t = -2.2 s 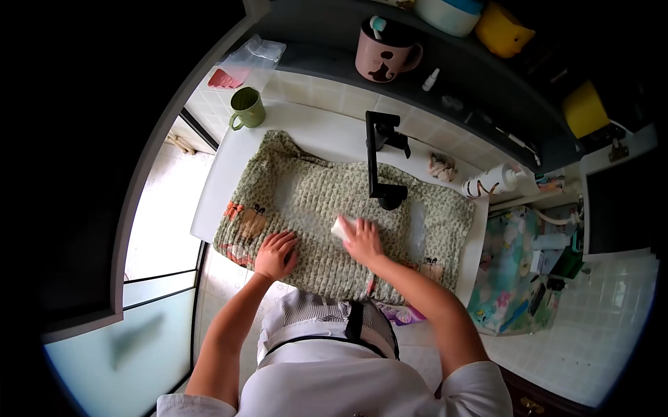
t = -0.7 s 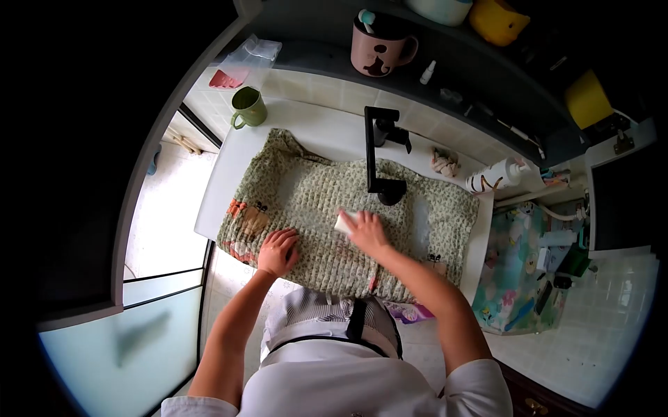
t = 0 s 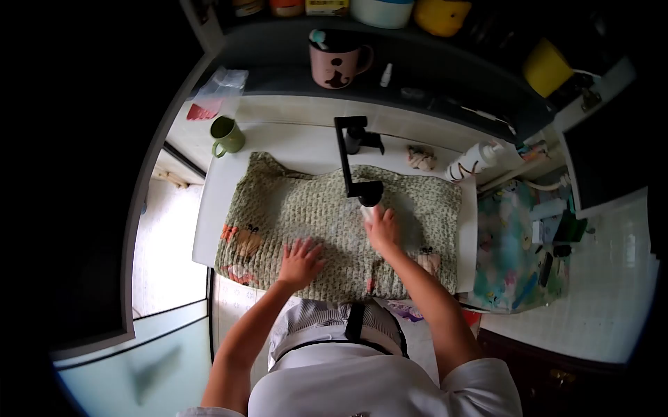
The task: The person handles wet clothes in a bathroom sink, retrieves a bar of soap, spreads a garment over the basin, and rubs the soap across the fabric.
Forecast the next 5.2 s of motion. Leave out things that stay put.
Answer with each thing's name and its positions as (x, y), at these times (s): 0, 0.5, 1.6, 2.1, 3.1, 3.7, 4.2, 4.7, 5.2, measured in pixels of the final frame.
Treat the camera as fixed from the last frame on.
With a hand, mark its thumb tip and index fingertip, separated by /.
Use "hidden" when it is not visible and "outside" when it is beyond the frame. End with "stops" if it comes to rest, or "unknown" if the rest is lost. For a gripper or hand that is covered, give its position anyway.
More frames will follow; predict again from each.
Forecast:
white bar of soap: (371, 213) (412, 251) (313, 276) (303, 260) (325, 259) (304, 255) (347, 239) (314, 264) (282, 282)
left hand: (322, 264)/(319, 246) (353, 272)/(357, 255) (265, 247)/(268, 244) (267, 249)/(270, 247) (271, 255)/(271, 246) (270, 253)/(271, 244) (262, 250)/(266, 235) (266, 251)/(270, 243) (268, 253)/(272, 249)
right hand: (365, 223)/(375, 198) (407, 256)/(417, 235) (281, 284)/(273, 266) (296, 269)/(294, 254) (323, 259)/(318, 251) (306, 256)/(298, 251) (340, 249)/(336, 235) (317, 266)/(308, 258) (283, 281)/(274, 276)

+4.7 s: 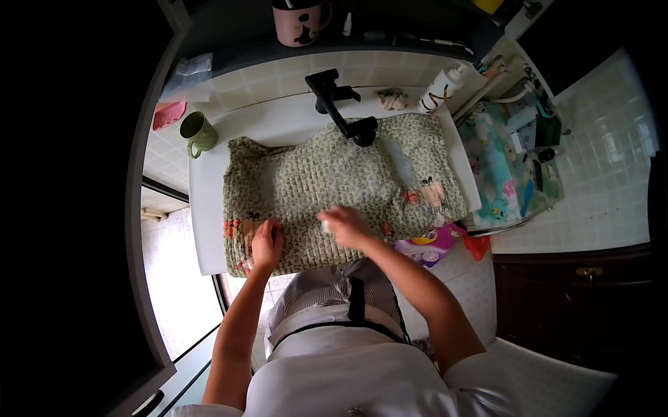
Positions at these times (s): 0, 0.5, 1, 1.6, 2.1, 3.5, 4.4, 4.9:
white bar of soap: (329, 225) (304, 255) (398, 225) (423, 230) (423, 227) (369, 185) (296, 210) (285, 211)
green patterned quilted garment: (334, 194) (339, 191) (355, 187) (371, 186) (371, 187) (348, 187) (333, 185) (332, 184)
left hand: (277, 231)/(278, 221) (279, 232)/(281, 226) (346, 226)/(348, 215) (396, 223)/(396, 204) (398, 221)/(397, 203) (302, 232)/(299, 221) (303, 236)/(300, 221) (303, 238)/(300, 223)
right hand: (332, 226)/(322, 221) (305, 254)/(294, 251) (400, 224)/(393, 216) (420, 225)/(414, 222) (420, 221)/(417, 217) (365, 186)/(359, 183) (287, 215)/(279, 217) (279, 212)/(271, 212)

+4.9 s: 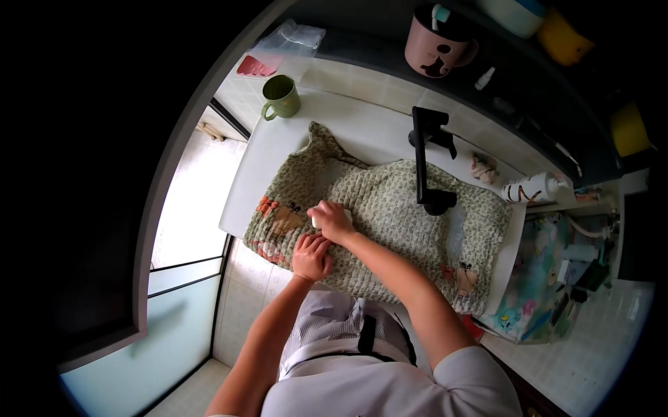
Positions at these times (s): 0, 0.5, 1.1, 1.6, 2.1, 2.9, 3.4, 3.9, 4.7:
white bar of soap: (325, 219) (323, 197) (334, 212) (460, 215) (456, 214) (408, 180) (408, 174) (402, 181) (381, 230)
right hand: (319, 215)/(311, 213) (324, 203)/(314, 192) (338, 216)/(326, 205) (449, 215)/(464, 203) (449, 218)/(466, 208) (405, 187)/(424, 172) (400, 182)/(421, 164) (398, 201)/(395, 175) (382, 233)/(372, 214)

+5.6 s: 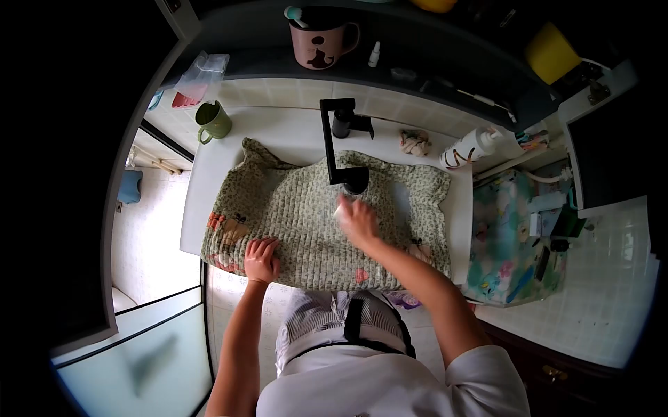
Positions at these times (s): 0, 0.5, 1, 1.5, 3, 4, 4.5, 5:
white bar of soap: (342, 212) (350, 262) (265, 262) (247, 260) (272, 253) (242, 249) (236, 247) (236, 248)
green patterned quilted garment: (326, 219) (324, 222) (315, 220) (315, 224) stops
left hand: (274, 257)/(276, 242) (274, 258)/(277, 244) (229, 260)/(221, 244) (223, 262)/(218, 245) (221, 271)/(218, 253) (231, 260)/(235, 241) (234, 268)/(238, 253) (227, 276)/(228, 259)
right hand: (338, 222)/(345, 198) (345, 270)/(338, 246) (267, 273)/(252, 253) (242, 264)/(233, 243) (266, 256)/(273, 241) (241, 259)/(240, 235) (249, 273)/(242, 252) (251, 273)/(243, 252)

